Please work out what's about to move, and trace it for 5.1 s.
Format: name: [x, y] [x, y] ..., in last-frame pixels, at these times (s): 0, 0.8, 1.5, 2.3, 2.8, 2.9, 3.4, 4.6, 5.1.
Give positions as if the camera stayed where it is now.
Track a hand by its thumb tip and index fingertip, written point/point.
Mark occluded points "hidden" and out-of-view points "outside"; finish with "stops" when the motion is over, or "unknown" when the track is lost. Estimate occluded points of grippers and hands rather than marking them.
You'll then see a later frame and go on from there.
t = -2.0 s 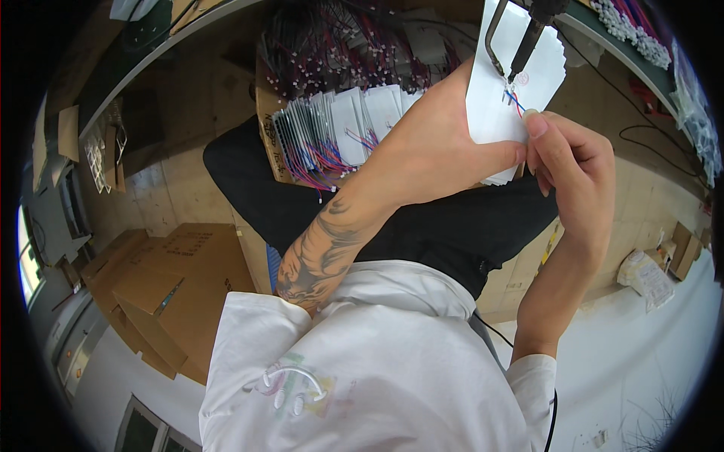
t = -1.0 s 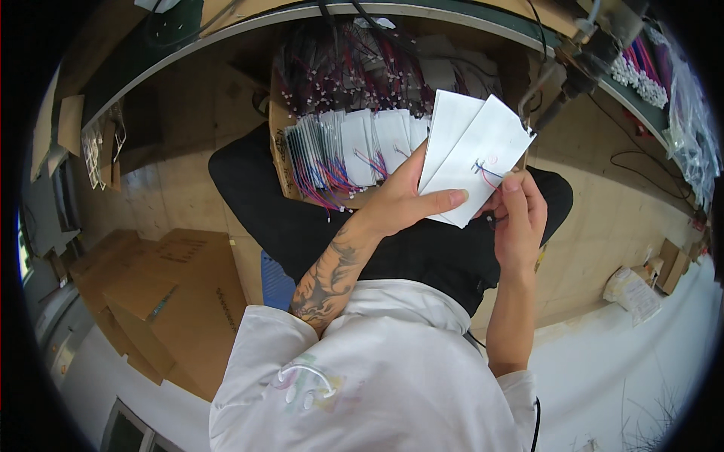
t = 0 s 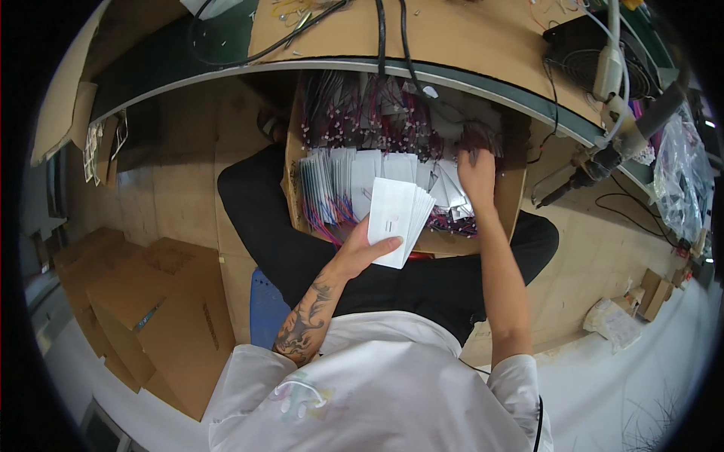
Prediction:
stack of white panels: [398, 220] [406, 231] [458, 298] [462, 280] [501, 209] [509, 204] [528, 196] [530, 195] [535, 196]
white rectangular panel: [391, 221] [398, 230] [450, 295] [455, 281] [498, 211] [505, 207] [525, 199] [527, 200] [532, 200]
red and blue wire pair: hidden hidden hidden [537, 204] [512, 230] [522, 224] [543, 217] stops
left hand: [400, 241]/[398, 213] [406, 258]/[407, 225] [433, 331]/[455, 300] [446, 321]/[461, 283] [506, 249]/[503, 205] [518, 245]/[512, 200] [540, 240]/[534, 194] [537, 242]/[535, 195] [537, 243]/[541, 193]
right hand: [467, 149]/[470, 140] [633, 166]/[633, 160] [474, 263]/[453, 261] [533, 219]/[527, 221] [522, 232]/[511, 242] [535, 228]/[522, 240] [556, 223]/[543, 233] [558, 225]/[542, 234] [552, 225]/[542, 246]

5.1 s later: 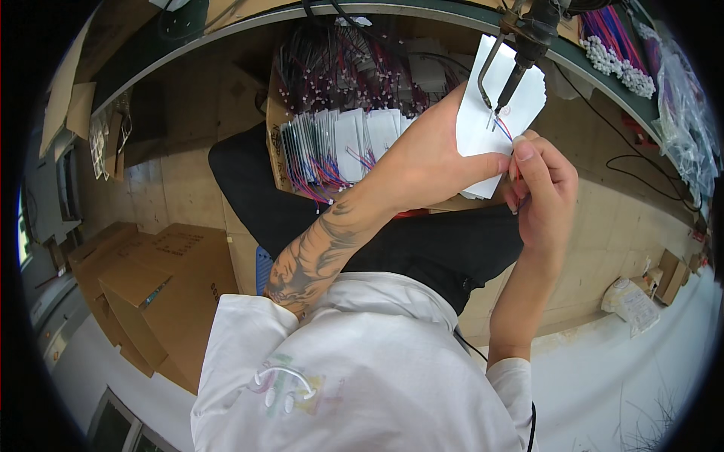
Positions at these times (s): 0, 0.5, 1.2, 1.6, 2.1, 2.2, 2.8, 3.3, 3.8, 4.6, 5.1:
stack of white panels: [498, 111] [499, 111] [505, 107] [502, 112] [478, 128] [464, 130] [411, 134] [364, 164] [379, 178] [380, 179] [375, 186]
white rectangular panel: [496, 115] [497, 115] [503, 112] [500, 116] [484, 135] [473, 139] [438, 166] [429, 74] [431, 152] hidden hidden
white rectangular panel: hidden hidden hidden hidden hidden hidden hidden [358, 167] [373, 180] [373, 179] [367, 183]
red and blue wire pair: [511, 138] [514, 143] [520, 138] [516, 141] [501, 159] [492, 161] [453, 178] hidden hidden hidden hidden
left hand: [510, 164]/[508, 109] [515, 164]/[512, 108] [519, 165]/[516, 105] [512, 163]/[511, 107] [496, 173]/[490, 119] [484, 171]/[478, 124] [415, 161]/[415, 129] [356, 167]/[362, 153] [370, 182]/[378, 167] stops
right hand: [527, 142]/[521, 171] [526, 146]/[514, 165] [532, 139]/[520, 166] [529, 144]/[516, 171] [515, 153]/[503, 174] [503, 165]/[497, 172] [455, 179]/[456, 180] [447, 81]/[451, 75] [446, 150]/[448, 150] [528, 80]/[519, 69] [527, 126]/[521, 111]

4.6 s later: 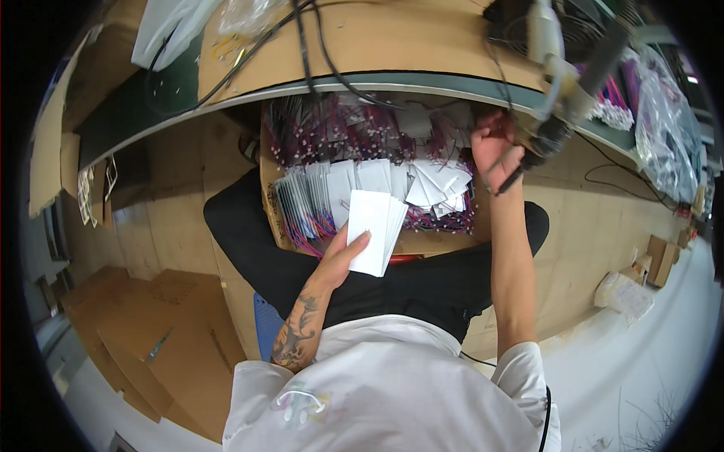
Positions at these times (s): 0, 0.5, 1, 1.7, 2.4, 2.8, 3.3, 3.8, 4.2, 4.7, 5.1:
stack of white panels: [374, 232] [369, 237] [381, 243] [423, 292] [425, 297] [413, 264] [449, 216] [469, 200] [475, 190] stops
white rectangular panel: [368, 232] [362, 236] [374, 242] [415, 292] [421, 297] [409, 264] [446, 218] [469, 201] [475, 191] stops
red and blue wire pair: hidden hidden hidden hidden [436, 245] [499, 210] [466, 231] [489, 217] [498, 205] stops
left hand: [366, 236]/[369, 218] [365, 239]/[367, 222] [376, 245]/[377, 229] [409, 303]/[422, 276] [416, 313]/[426, 277] [408, 281]/[409, 247] [461, 242]/[450, 196] [484, 228]/[469, 173] [489, 218]/[474, 164] stops
right hand: [508, 124]/[500, 115] [509, 173]/[503, 158] [600, 127]/[600, 122] [467, 264]/[434, 254] [442, 246]/[433, 252] [509, 215]/[491, 214] [478, 233]/[474, 239] [505, 220]/[502, 229] [516, 210]/[511, 220] [523, 206]/[517, 216] [517, 208]/[512, 218]

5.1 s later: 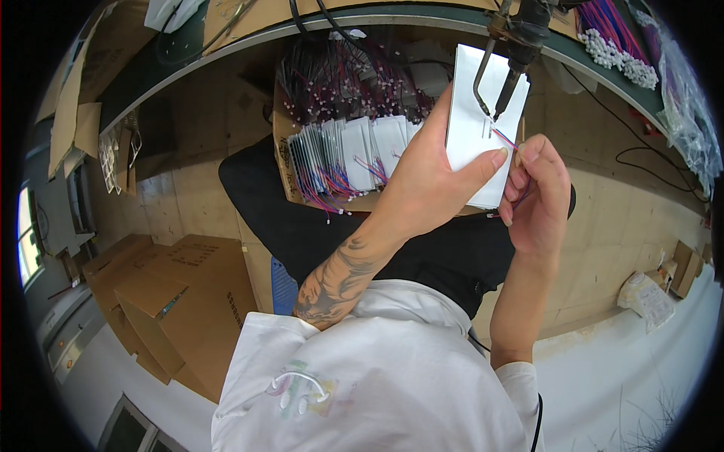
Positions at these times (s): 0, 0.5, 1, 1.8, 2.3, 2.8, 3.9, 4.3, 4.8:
stack of white panels: [484, 127] [488, 126] [493, 122] [490, 123] [494, 121] [483, 125] [496, 120] [494, 122] [460, 132]
white rectangular panel: [485, 128] [489, 127] [493, 123] [491, 124] [495, 123] [485, 126] [497, 122] [495, 124] [461, 133]
red and blue wire pair: [512, 145] [511, 146] [513, 141] [512, 140] [513, 138] [507, 142] [517, 138] [514, 141] [485, 154]
left hand: [501, 159]/[483, 96] [508, 157]/[494, 97] [509, 156]/[496, 90] [506, 156]/[493, 90] [511, 156]/[499, 93] [498, 157]/[484, 93] [510, 155]/[499, 93] [508, 157]/[495, 94] [479, 158]/[463, 105]
right hand: [533, 150]/[528, 161] [527, 149]/[523, 159] [527, 142]/[522, 150] [528, 142]/[524, 148] [529, 141]/[525, 148] [520, 143]/[516, 152] [533, 138]/[530, 149] [529, 139]/[525, 149] [498, 163]/[498, 172]

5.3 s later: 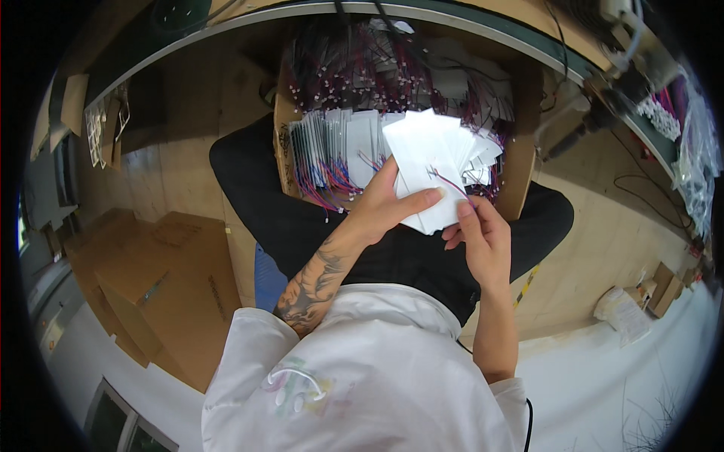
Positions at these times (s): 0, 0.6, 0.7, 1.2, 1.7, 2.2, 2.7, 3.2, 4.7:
stack of white panels: [439, 167] [380, 192] [381, 196] [418, 180] [387, 205] [390, 192] [398, 199] [414, 227] [491, 164]
white rectangular panel: hidden [374, 193] [373, 197] [417, 183] [390, 210] [393, 193] [400, 201] [416, 229] [506, 160]
red and blue wire pair: hidden hidden hidden hidden hidden hidden hidden [552, 213] [547, 194]
left hand: [437, 195]/[427, 153] [384, 219]/[380, 172] [385, 222]/[378, 173] [435, 206]/[415, 161] [388, 237]/[438, 171] [376, 206]/[417, 181] [387, 206]/[425, 192] [402, 233]/[460, 208] [495, 180]/[520, 149]
right hand: [460, 206]/[450, 211] [480, 105]/[480, 97] [468, 114]/[477, 109] [416, 232]/[433, 188] [412, 247]/[401, 208] [651, 145]/[653, 130] [647, 110]/[645, 105] [556, 237]/[558, 239] [553, 199]/[533, 213]

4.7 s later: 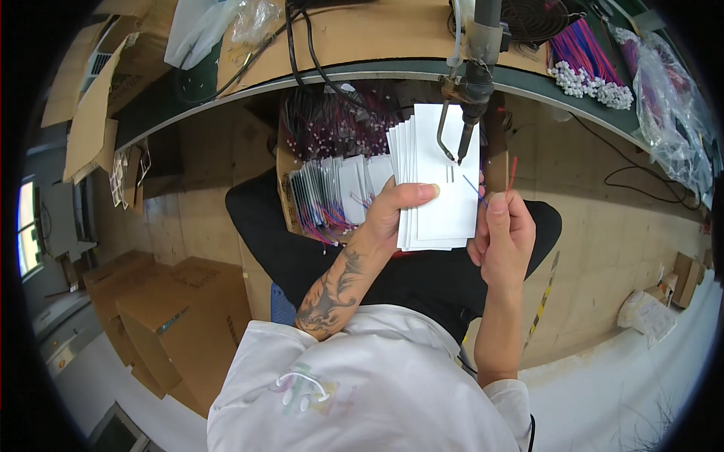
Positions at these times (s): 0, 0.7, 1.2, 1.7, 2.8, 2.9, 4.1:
stack of white panels: [436, 179] [445, 173] [451, 170] [447, 173] [443, 170] [443, 170] [391, 207]
white rectangular panel: [448, 173] [458, 168] [465, 165] [460, 170] [456, 166] [456, 166] [423, 191]
red and blue wire pair: [496, 194] [495, 188] [498, 189] [493, 193] [479, 192] [479, 192] [443, 207]
left hand: [434, 189]/[466, 162] [443, 181]/[475, 163] [448, 179]/[470, 158] [445, 184]/[466, 165] [435, 177]/[469, 156] [436, 177]/[469, 156] [403, 212]/[417, 193]
right hand: [500, 197]/[488, 215] [507, 182]/[496, 205] [513, 177]/[501, 203] [504, 182]/[495, 210] [488, 196]/[483, 220] [489, 196]/[484, 220] [436, 229]/[436, 227]

